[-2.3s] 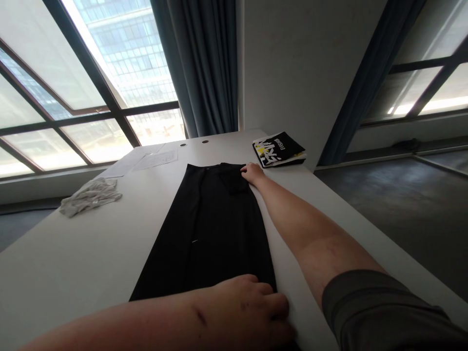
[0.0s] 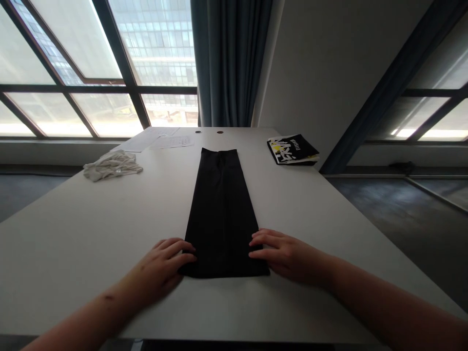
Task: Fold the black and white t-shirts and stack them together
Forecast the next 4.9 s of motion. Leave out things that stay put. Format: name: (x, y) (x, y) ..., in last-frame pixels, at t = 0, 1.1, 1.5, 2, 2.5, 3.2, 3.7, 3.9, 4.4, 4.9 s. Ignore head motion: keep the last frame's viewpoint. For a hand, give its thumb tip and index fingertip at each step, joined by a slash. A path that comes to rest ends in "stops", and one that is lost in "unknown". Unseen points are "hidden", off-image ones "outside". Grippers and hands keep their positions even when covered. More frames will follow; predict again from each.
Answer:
plain black t-shirt: (223, 210) (223, 214) (229, 225) (230, 217) (230, 219) (229, 236) (228, 238) (228, 238) (229, 232) (230, 244)
left hand: (173, 266)/(196, 259) (184, 255)/(200, 261) (185, 261)/(196, 260) (194, 228)/(198, 221) (207, 249)/(219, 227) (201, 247)/(209, 235) (207, 186)/(208, 180) (210, 175)/(209, 171) (208, 167)/(210, 157) (195, 205)/(207, 196)
right hand: (267, 256)/(249, 255) (263, 265)/(243, 256) (274, 256)/(262, 266) (260, 228)/(256, 218) (260, 227)/(257, 224) (257, 249)/(246, 225) (245, 194)/(241, 186) (238, 175)/(236, 170) (243, 167)/(238, 160) (257, 202)/(244, 195)

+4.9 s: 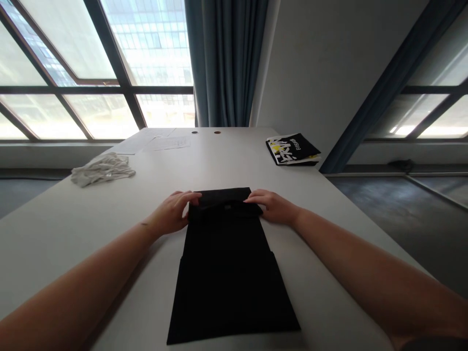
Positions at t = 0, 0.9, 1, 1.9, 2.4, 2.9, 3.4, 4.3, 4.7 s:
plain black t-shirt: (227, 253) (226, 252) (226, 253) (225, 254) (225, 255) (225, 253) (221, 203) (221, 200) (222, 205)
left hand: (188, 211)/(201, 201) (209, 212)/(212, 197) (204, 208)/(208, 195) (210, 227)/(220, 222) (201, 223)/(189, 231) (204, 313)/(211, 299) (185, 233)/(198, 228) (190, 226)/(198, 219) (176, 218)/(182, 212)
right hand: (256, 207)/(242, 200) (244, 210)/(237, 194) (247, 206)/(239, 192) (255, 222)/(255, 222) (264, 218)/(275, 222) (262, 315)/(266, 301) (255, 240)/(242, 228) (259, 228)/(243, 222) (262, 220)/(254, 224)

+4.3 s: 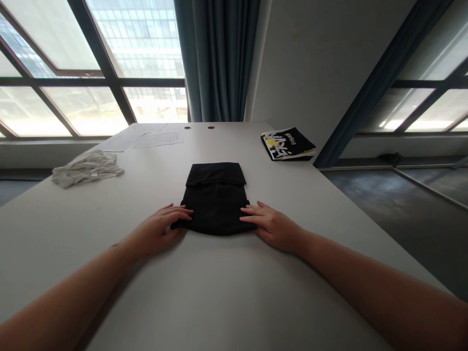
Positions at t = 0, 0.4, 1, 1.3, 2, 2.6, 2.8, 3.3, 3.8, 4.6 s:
plain black t-shirt: (215, 199) (215, 204) (220, 240) (221, 239) (225, 253) (225, 248) (225, 245) (222, 239) (222, 286) (212, 278)
left hand: (182, 227)/(191, 220) (166, 220)/(173, 213) (172, 208)/(175, 209) (189, 215)/(187, 211) (188, 229)/(186, 229) (193, 228)/(195, 221) (212, 259)/(216, 232) (205, 240)/(201, 213) (211, 240)/(210, 226) (203, 236)/(201, 237)
right hand: (255, 227)/(238, 221) (258, 219)/(249, 223) (253, 207)/(253, 214) (249, 206)/(251, 209) (251, 212)/(248, 210) (251, 210)/(244, 202) (240, 230)/(229, 213) (235, 231)/(232, 208) (233, 240)/(227, 225) (239, 255)/(223, 227)

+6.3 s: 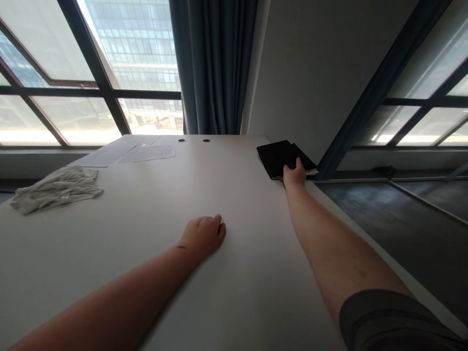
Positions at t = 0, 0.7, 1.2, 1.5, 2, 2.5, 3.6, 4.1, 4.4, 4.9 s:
white t-shirt: (56, 189) (56, 189) (91, 188) (113, 187) (215, 220) (214, 227) (228, 237) (220, 228) (207, 222) (207, 230)
left hand: (221, 224)/(216, 229) (149, 195)/(145, 194) unknown
right hand: (285, 167)/(297, 159) (284, 178)/(293, 168) (269, 187)/(267, 185) (260, 193)/(256, 192) (234, 216)/(223, 207) unknown

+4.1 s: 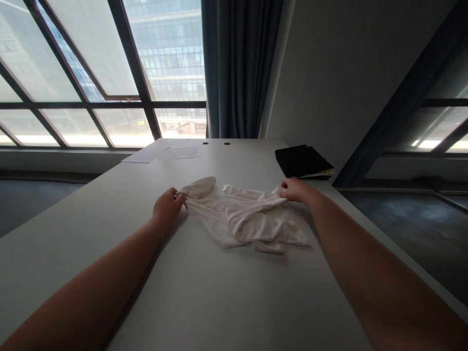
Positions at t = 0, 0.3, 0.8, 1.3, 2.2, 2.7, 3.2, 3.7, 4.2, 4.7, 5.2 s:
white t-shirt: (240, 214) (229, 209) (228, 215) (225, 218) (220, 214) (221, 213) (221, 215) (224, 203) (223, 197) (216, 195) (219, 225)
left hand: (180, 195)/(179, 199) (168, 195)/(168, 189) (195, 202)/(189, 207) (199, 207)/(196, 198) (148, 199)/(145, 196) (174, 201)/(165, 200) unknown
right hand: (284, 197)/(280, 192) (289, 186)/(289, 179) (250, 205)/(249, 204) (242, 205)/(239, 196) (272, 195)/(273, 195) (274, 193)/(273, 194) (262, 199)/(266, 196) (259, 183)/(265, 178) (256, 179)/(258, 173) (254, 228)/(257, 234) (296, 252)/(308, 254)

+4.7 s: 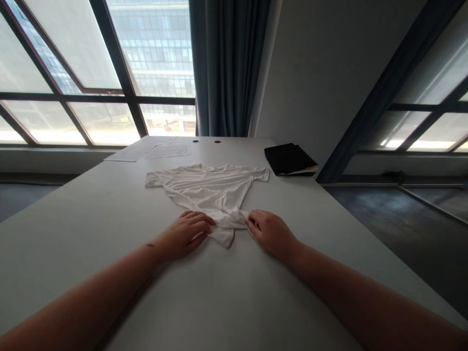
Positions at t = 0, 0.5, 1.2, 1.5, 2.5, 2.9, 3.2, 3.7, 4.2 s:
white t-shirt: (211, 192) (215, 221) (216, 232) (218, 236) (221, 250) (218, 260) (216, 258) (219, 243) (219, 232)
left hand: (207, 234)/(211, 237) (162, 235)/(151, 242) (185, 303)/(210, 253) (183, 311)/(211, 267) (165, 332)/(188, 293) outside/(181, 312) (161, 321)/(182, 284) (200, 182)/(197, 177) (203, 173)/(199, 167)
right hand: (248, 223)/(251, 229) (287, 243)/(298, 244) (288, 325)/(277, 318) outside/(279, 344) (276, 348)/(248, 297) outside/(249, 311) (269, 331)/(245, 272) (227, 180)/(229, 174) (229, 173)/(231, 166)

